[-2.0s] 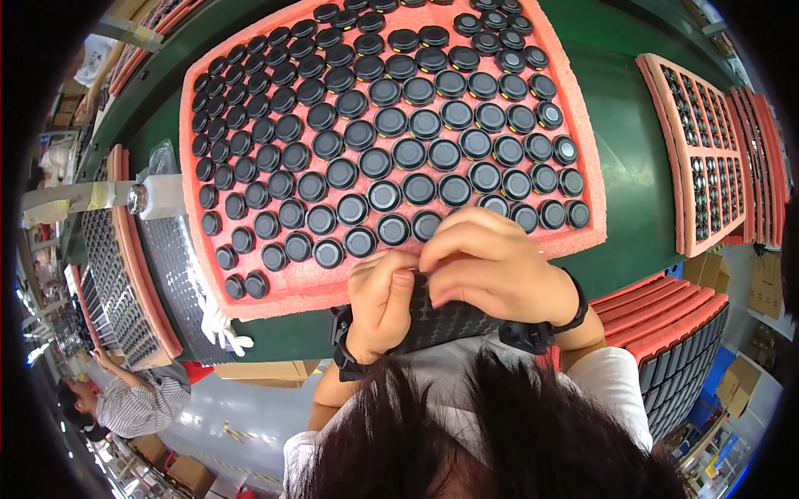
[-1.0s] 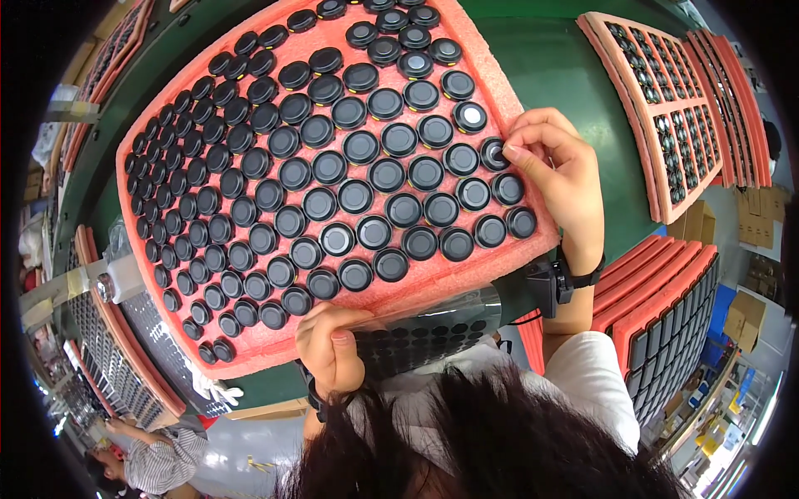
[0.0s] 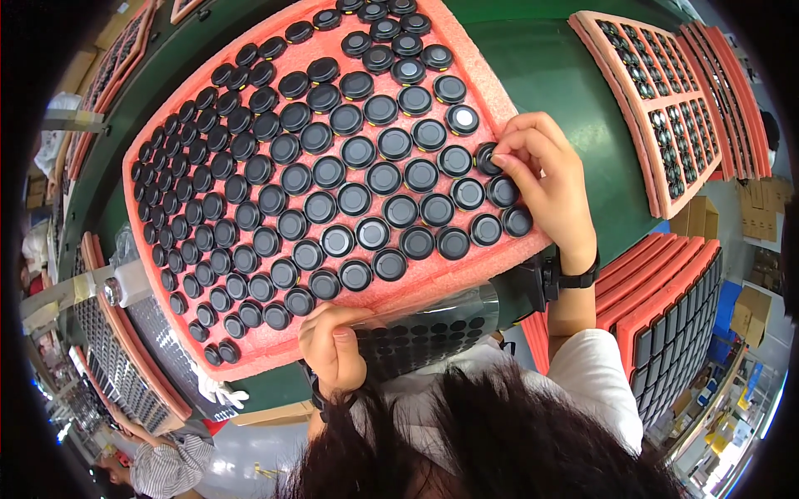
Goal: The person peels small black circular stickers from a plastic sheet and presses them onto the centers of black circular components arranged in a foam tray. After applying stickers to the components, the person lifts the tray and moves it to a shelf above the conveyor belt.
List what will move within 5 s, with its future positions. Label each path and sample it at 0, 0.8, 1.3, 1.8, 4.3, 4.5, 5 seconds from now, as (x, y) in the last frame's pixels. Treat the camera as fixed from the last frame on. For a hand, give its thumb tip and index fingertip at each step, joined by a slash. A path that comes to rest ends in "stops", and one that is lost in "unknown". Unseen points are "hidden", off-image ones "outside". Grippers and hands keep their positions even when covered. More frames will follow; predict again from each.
clear plastic sheet of black stickers: (422, 333) (422, 333) (422, 331) hidden (422, 340) (424, 339) (401, 356)

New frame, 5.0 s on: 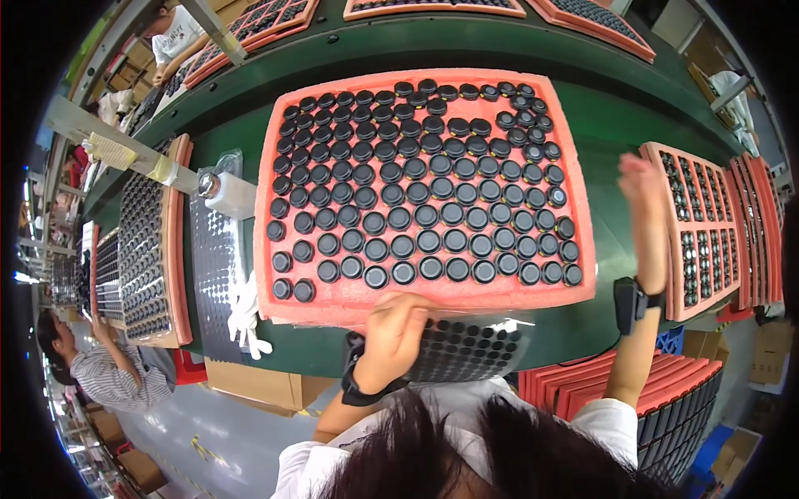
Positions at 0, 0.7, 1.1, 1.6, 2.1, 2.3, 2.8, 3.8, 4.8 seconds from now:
pink foam tray of black round components: (422, 193) (410, 195) (409, 198) (407, 183) (405, 189) (410, 184) (413, 190) (408, 191) (415, 204)
clear plastic sheet of black stickers: (464, 347) (441, 343) (448, 331) (332, 322) (309, 302) (316, 302) (302, 300) (288, 295) (464, 180)
small black round sticker: (566, 227) (561, 204) (559, 210) (561, 206) (557, 205) (559, 198) (556, 202) (555, 193) (554, 183)
left hand: (420, 304)/(427, 307) (390, 296)/(395, 308) (395, 302)/(395, 310) (234, 305)/(255, 296) (242, 249)/(260, 243) (252, 247)/(270, 246) (243, 241)/(262, 239) (211, 254)/(231, 251) (482, 90)/(485, 76)
right hand: (654, 174)/(639, 153) (581, 199)/(576, 170) (579, 209)/(574, 174) (553, 78)/(556, 66) (568, 136)/(562, 127) (568, 144)/(559, 134) (577, 166)/(562, 156) (575, 157)/(577, 131) (510, 119)/(509, 103)

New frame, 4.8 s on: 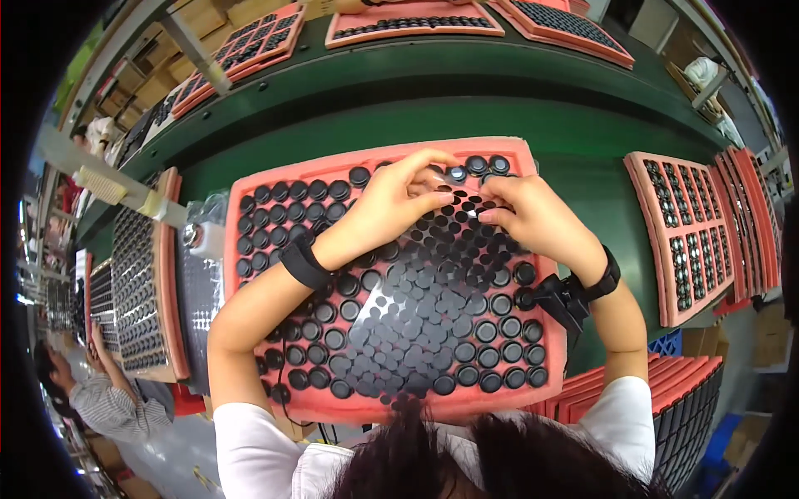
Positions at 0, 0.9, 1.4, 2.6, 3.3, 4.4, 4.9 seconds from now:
clear plastic sheet of black stickers: (424, 299) (450, 270) (448, 266) (443, 267) (444, 319) stops
small black round sticker: hidden (467, 194) (469, 190) (461, 193) (481, 211) (476, 215) (474, 216)
left hand: (452, 192)/(458, 170) (456, 198)/(447, 202) (453, 193)/(450, 194) (442, 189)/(446, 186) (459, 259)/(458, 252) (464, 268)/(455, 255) (464, 266)/(456, 255)
right hand: (485, 220)/(487, 199) (478, 199)/(483, 184) (481, 197)/(484, 183) (477, 200)/(480, 189) (490, 213)/(492, 206) (488, 216)/(486, 205) (487, 218)/(484, 205)

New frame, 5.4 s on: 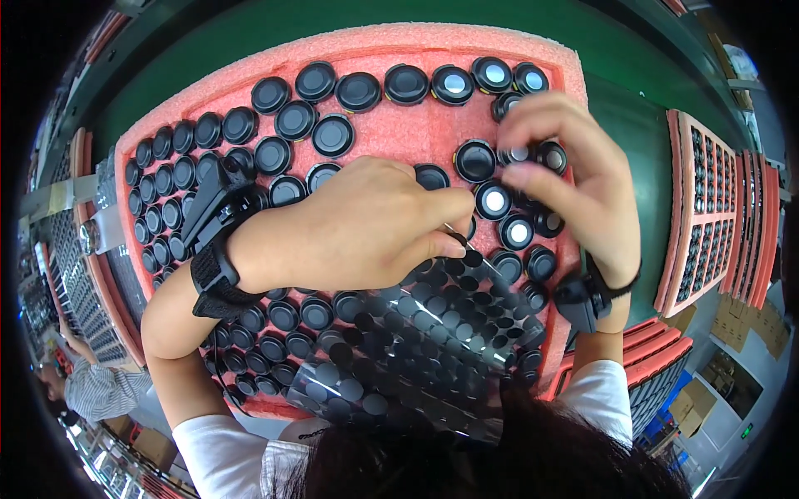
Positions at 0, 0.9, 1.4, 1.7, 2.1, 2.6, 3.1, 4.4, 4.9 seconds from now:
clear plastic sheet of black stickers: (422, 349) (424, 342) (424, 337) (425, 338) (425, 337) (423, 338) (422, 335) (459, 364) (457, 371)
left hand: (454, 251)/(446, 231) (446, 235)/(440, 218) (453, 239)/(439, 223) (451, 240)/(440, 221) (455, 237)/(443, 222) (450, 230)/(441, 219) (448, 231)/(437, 218) (450, 291)/(444, 281) (461, 281)/(444, 278)
right hand: (504, 194)/(514, 152) (485, 270)/(493, 251) (511, 210)/(516, 193) (511, 207)/(515, 194) (508, 210)/(517, 182) (501, 280)/(517, 253) (499, 278)/(525, 254) (488, 290)/(497, 265) (502, 287)/(517, 274)

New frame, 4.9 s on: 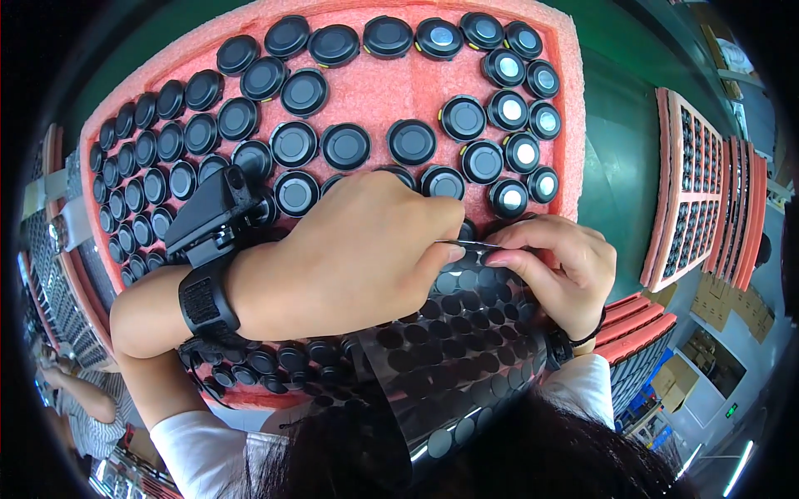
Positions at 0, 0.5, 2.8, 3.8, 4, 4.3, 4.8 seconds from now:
clear plastic sheet of black stickers: (449, 349) (445, 337) (435, 344) stops
small black round sticker: (487, 251) (510, 198) (503, 197) stops
small black round sticker: hidden hidden (513, 268) (521, 267) (520, 267) (518, 267) (523, 256)
left hand: (449, 249)/(430, 247) (437, 240)/(420, 236) (430, 244)/(417, 236) unknown
right hand: (494, 255)/(509, 241) (514, 246)/(519, 237) (511, 287)/(524, 272) (525, 276)/(537, 267) (524, 275)/(537, 267) (524, 270)/(539, 257) (484, 250)/(499, 225)

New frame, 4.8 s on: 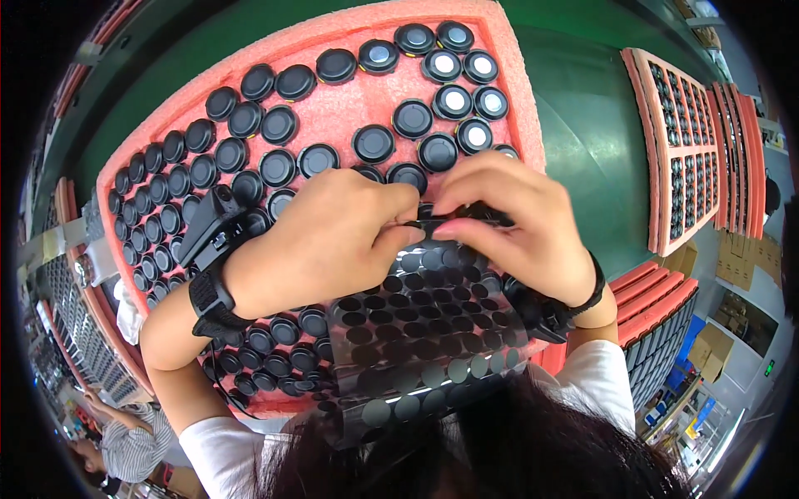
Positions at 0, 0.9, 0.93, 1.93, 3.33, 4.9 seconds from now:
clear plastic sheet of black stickers: (424, 327) (423, 325) (423, 325) (424, 323) (431, 309) (430, 313)
small black round sticker: (504, 234) (505, 207) stops
small black round sticker: (432, 226) (478, 135) stops
small black round sticker: hidden hidden hidden hidden (523, 156) (501, 165)
right hand: (455, 231)/(460, 203) (497, 138)/(499, 133) (496, 136)/(497, 132) (483, 135)/(489, 114) (526, 160)/(532, 154) (513, 171)/(516, 157)

